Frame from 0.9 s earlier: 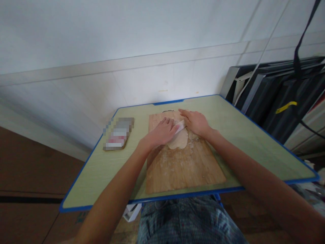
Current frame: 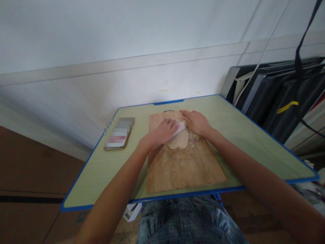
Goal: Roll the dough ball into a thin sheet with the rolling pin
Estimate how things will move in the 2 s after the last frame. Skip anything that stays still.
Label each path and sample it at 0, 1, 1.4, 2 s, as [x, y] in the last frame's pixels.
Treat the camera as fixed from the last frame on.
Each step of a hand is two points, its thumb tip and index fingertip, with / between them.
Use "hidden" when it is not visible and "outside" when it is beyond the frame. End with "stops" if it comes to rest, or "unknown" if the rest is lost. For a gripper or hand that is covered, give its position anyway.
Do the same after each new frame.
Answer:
pale wooden rolling pin: [174, 131] [177, 136] [178, 136] [180, 137]
left hand: [176, 128]/[176, 127] [183, 131]/[182, 128] [182, 132]/[182, 129] [188, 132]/[187, 124]

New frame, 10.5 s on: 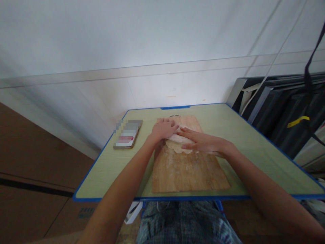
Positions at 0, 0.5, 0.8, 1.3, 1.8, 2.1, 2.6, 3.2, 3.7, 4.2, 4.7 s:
right hand: [182, 148]/[177, 132] [183, 147]/[176, 133] [183, 151]/[175, 134] [183, 153]/[175, 135] [182, 142]/[174, 134] [183, 138]/[176, 134] [180, 148]/[177, 137] [185, 155]/[183, 139] [189, 159]/[190, 142] [193, 146]/[190, 137] [191, 153]/[192, 138]

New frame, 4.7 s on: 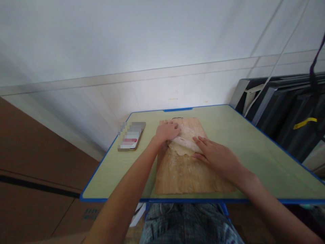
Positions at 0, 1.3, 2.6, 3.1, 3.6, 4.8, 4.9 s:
right hand: [194, 154]/[195, 139] [192, 156]/[196, 142] [192, 162]/[196, 148] [203, 155]/[195, 146] [199, 155]/[198, 143] [202, 155]/[200, 144] [202, 157]/[199, 145]

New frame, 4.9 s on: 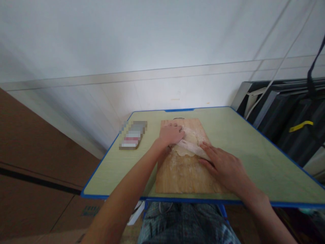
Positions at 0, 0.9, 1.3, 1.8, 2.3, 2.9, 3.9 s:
left hand: [182, 131]/[181, 130] [183, 130]/[182, 129] [180, 133]/[179, 133] [181, 132]/[180, 133] [182, 131]/[180, 132] [179, 137]/[178, 136] [179, 136]/[178, 135]
right hand: [202, 157]/[199, 146] [203, 159]/[200, 147] [198, 166]/[199, 149] [198, 161]/[199, 148] [196, 159]/[198, 145] [194, 168]/[194, 148] [206, 159]/[196, 149]

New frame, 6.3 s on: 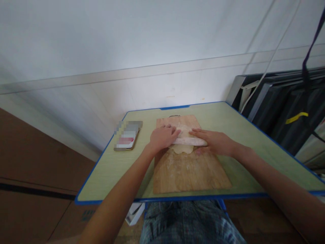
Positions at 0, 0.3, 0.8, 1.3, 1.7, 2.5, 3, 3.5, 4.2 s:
right hand: [195, 151]/[190, 133] [195, 148]/[190, 134] [195, 147]/[191, 134] [194, 145]/[191, 135] [190, 146]/[190, 136] [194, 146]/[189, 135] [192, 144]/[189, 136] [187, 148]/[188, 135] [187, 149]/[183, 128]

